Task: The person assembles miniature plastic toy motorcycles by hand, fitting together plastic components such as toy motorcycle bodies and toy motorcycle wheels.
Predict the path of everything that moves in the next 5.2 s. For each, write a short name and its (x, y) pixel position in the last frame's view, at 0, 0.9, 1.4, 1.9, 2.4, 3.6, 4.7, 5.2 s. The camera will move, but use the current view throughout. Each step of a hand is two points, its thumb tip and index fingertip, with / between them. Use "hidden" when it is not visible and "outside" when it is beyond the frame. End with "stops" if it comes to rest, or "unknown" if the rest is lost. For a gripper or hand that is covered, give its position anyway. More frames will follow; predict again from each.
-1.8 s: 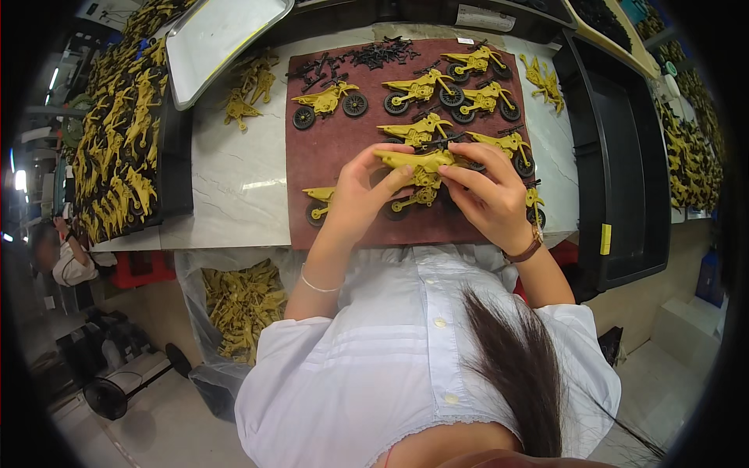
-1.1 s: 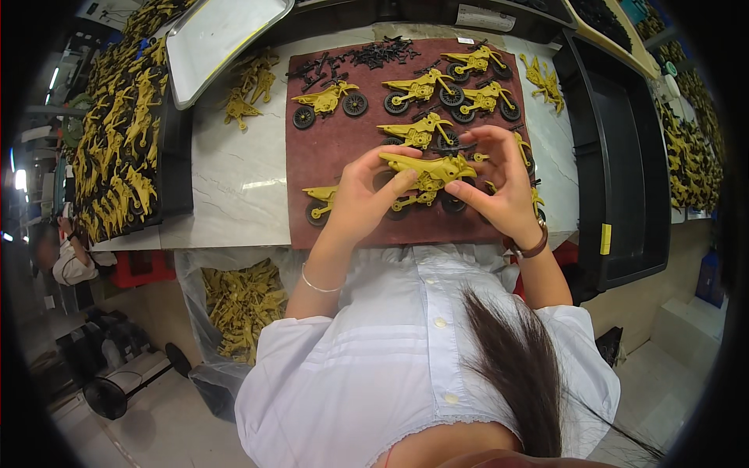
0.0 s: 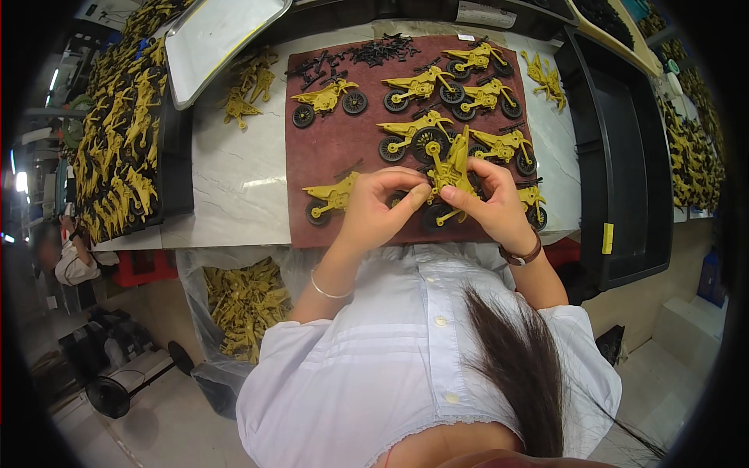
yellow toy motorcycle with black wheels: (451, 171) (446, 173) (448, 174) (437, 187) (433, 184) (336, 151) stops
yellow toy motorcycle with black wheels: (325, 98) (325, 98) (325, 98) (325, 98) (325, 98) (329, 98) (409, 136) (425, 167)
yellow motorcycle body half: (549, 84) (549, 84) (549, 84) (549, 84) (549, 84) (540, 85) (485, 116) (426, 160)
left hand: (422, 195)/(426, 188) (424, 193)/(424, 193) (423, 190)/(427, 192) (424, 194)/(416, 166) (412, 182)/(397, 152) (316, 121)/(310, 106) (355, 123)/(392, 124) (369, 135)/(411, 141)
right hand: (444, 194)/(440, 171) (437, 198)/(434, 177) (437, 199)/(439, 181) (431, 214)/(434, 190) (449, 209)/(454, 163) (539, 99)/(550, 94) (518, 146)/(516, 127) (483, 184)/(468, 168)

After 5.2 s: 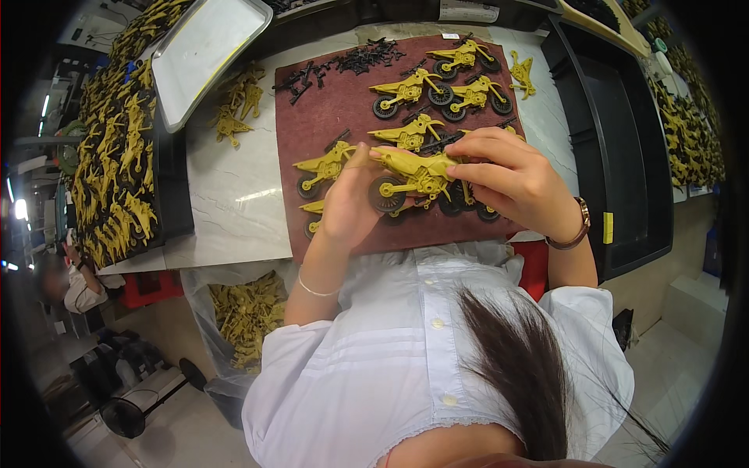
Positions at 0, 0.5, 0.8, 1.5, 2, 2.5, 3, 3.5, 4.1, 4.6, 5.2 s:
yellow toy motorcycle with black wheels: (417, 175) (424, 184) (444, 188) (445, 161) (445, 165) (449, 163) (449, 180) (431, 192) (432, 196) (431, 185) (442, 193)
yellow motorcycle body half: (418, 168) (424, 180) (444, 186) hidden hidden hidden hidden hidden hidden hidden hidden
left hand: (360, 145)/(403, 147) (416, 184)/(420, 168) (426, 195)/(431, 175) (422, 193)/(420, 179) (424, 198)/(425, 189) (423, 194)/(422, 185) (424, 206)/(421, 186) (431, 208)/(425, 179) (422, 218)/(418, 167) (410, 202)/(411, 159) (429, 217)/(430, 178)
right hand: (478, 186)/(461, 171) (478, 194)/(454, 175) (460, 204)/(460, 162) (450, 191)/(451, 154) (439, 191)/(436, 176) (440, 189)/(441, 173) (439, 207)/(442, 185) (432, 217)/(429, 190) (451, 208)/(446, 166) (446, 210)/(446, 144) (457, 213)/(472, 150)

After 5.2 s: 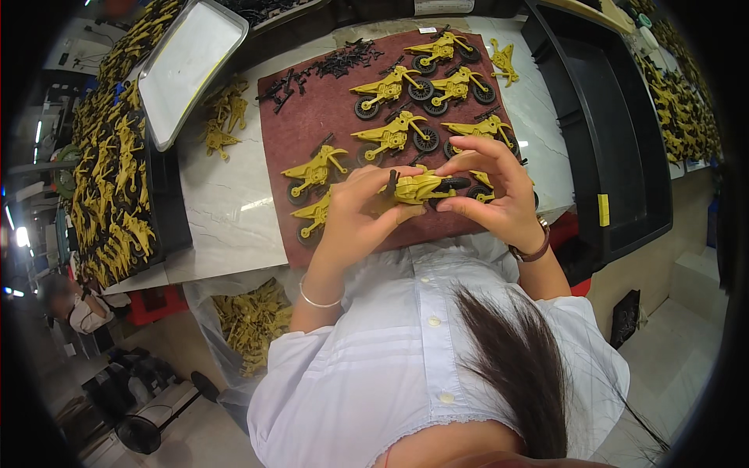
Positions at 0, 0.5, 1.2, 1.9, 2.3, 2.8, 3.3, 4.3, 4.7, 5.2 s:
yellow toy motorcycle with black wheels: (419, 188) (423, 193) (420, 185) (419, 193) (408, 185) (406, 190) (410, 195) (408, 204) (411, 220) (417, 225)
left hand: (416, 213)/(414, 174) (423, 219)/(419, 177) (422, 213)/(411, 169) (423, 228)/(415, 180) (410, 202)/(409, 172) (413, 204)/(410, 178) (425, 216)/(418, 182) (430, 231)/(419, 182) (434, 243)/(428, 194) (438, 251)/(433, 199)
right hand: (443, 207)/(452, 142) (430, 211)/(427, 180) (446, 198)/(445, 171) (455, 186)/(462, 171) (442, 184)/(448, 167) (446, 194)/(444, 175) (453, 189)/(454, 176) (448, 198)/(448, 177) (460, 221)/(455, 205) (467, 237)/(463, 221)

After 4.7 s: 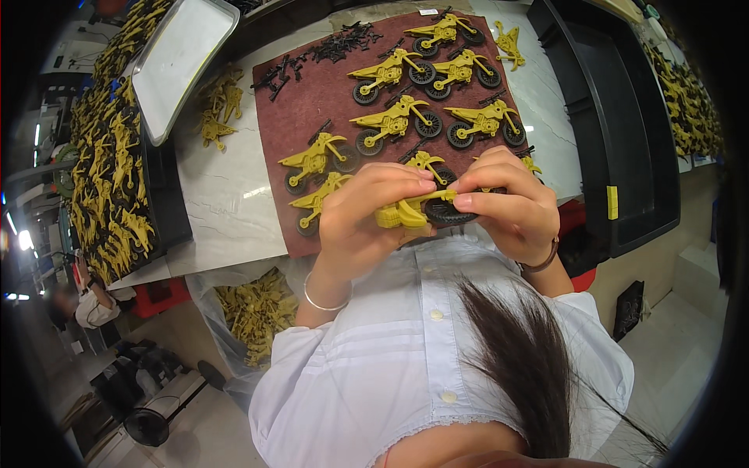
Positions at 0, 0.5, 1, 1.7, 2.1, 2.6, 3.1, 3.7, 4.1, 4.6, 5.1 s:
yellow toy motorcycle with black wheels: (412, 211) (419, 217) (417, 215) (418, 204) (409, 197) (409, 200) (405, 199) (348, 202) (332, 234) (370, 236) (330, 256)
left hand: (437, 235)/(430, 184) (441, 244)/(435, 189) (442, 242)/(433, 188) (440, 228)/(433, 186) (428, 217)/(422, 180) (421, 218)/(418, 183) (418, 218)/(415, 183) (369, 213)/(348, 190) (332, 254)/(317, 224) (278, 311)/(268, 313) (270, 314)/(257, 317)
right hand: (464, 213)/(459, 196) (471, 229)/(468, 213) (477, 234)/(464, 219) (470, 182)/(469, 150) (502, 78)/(505, 68) (508, 52)/(522, 46) (520, 58)/(523, 45) (431, 116)/(418, 61) (353, 239)/(332, 199) (365, 251)/(352, 190) (320, 283)/(307, 201)

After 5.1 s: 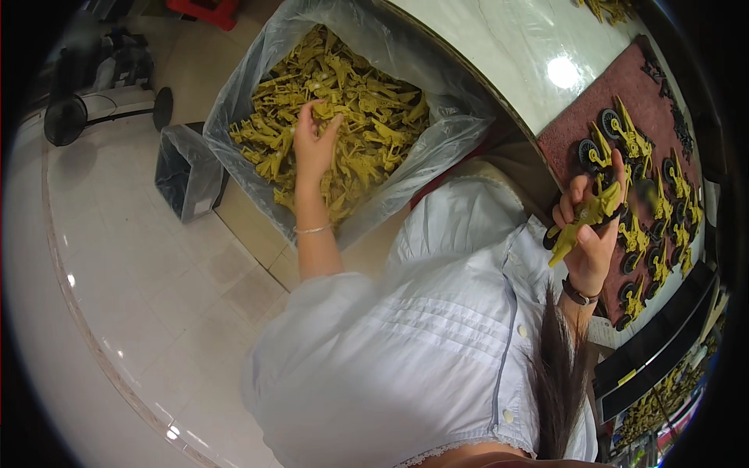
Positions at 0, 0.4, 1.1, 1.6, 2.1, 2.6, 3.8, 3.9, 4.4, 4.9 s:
yellow toy motorcycle with black wheels: (591, 215) (634, 193) (646, 216) (655, 252) (664, 279) (664, 265) (625, 211) (628, 212) (627, 221) (607, 189)
yellow motorcycle body half: (324, 113) (506, 132) (589, 218) (592, 219) (590, 178) (590, 169) (580, 150) (582, 151) (586, 161) (523, 61)
yellow motorcycle body half: (329, 115) (520, 136) (600, 226) (614, 241) (628, 228) (627, 202) hidden hidden hidden hidden
left hand: (342, 119)/(319, 105) (508, 124)/(527, 75) (609, 198)/(623, 189) (609, 190)/(618, 185) (609, 142)/(600, 144) (601, 198)/(610, 167) (589, 171)/(607, 155) (590, 173)/(607, 154) (592, 184)/(612, 167) (509, 64)/(507, 45)
right hand: (582, 231)/(609, 153) (602, 192)/(653, 126) (608, 210)/(681, 173) (630, 233)/(690, 221) (646, 242)/(697, 262) (645, 236)/(698, 260) (623, 241)/(659, 237) (624, 243)/(660, 246) (622, 251)/(659, 262) (603, 208)/(634, 181)

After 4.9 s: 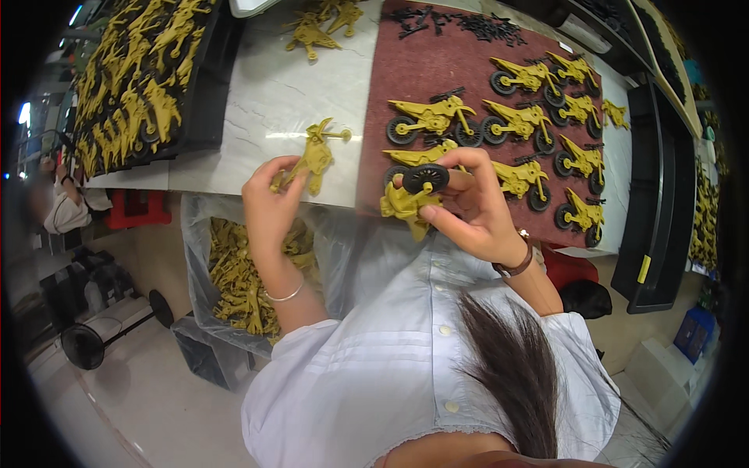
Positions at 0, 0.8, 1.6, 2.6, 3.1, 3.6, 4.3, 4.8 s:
yellow toy motorcycle with black wheels: (412, 201) (360, 197) (358, 222) (385, 245) (383, 244) (386, 253) (380, 225) (384, 227)
left hand: (303, 173)/(294, 158) (375, 210)/(350, 175) (376, 225)/(372, 227) (395, 251)/(388, 250) (391, 240)/(381, 247) (381, 238)/(375, 246) (387, 233)/(377, 211) (390, 236)/(381, 215)
right hand: (425, 216)/(434, 164) (396, 213)/(392, 187) (406, 236)/(399, 224) (429, 257)/(425, 245) (425, 246)/(415, 236) (405, 225)/(398, 212) (415, 217)/(407, 197) (408, 231)/(399, 207)

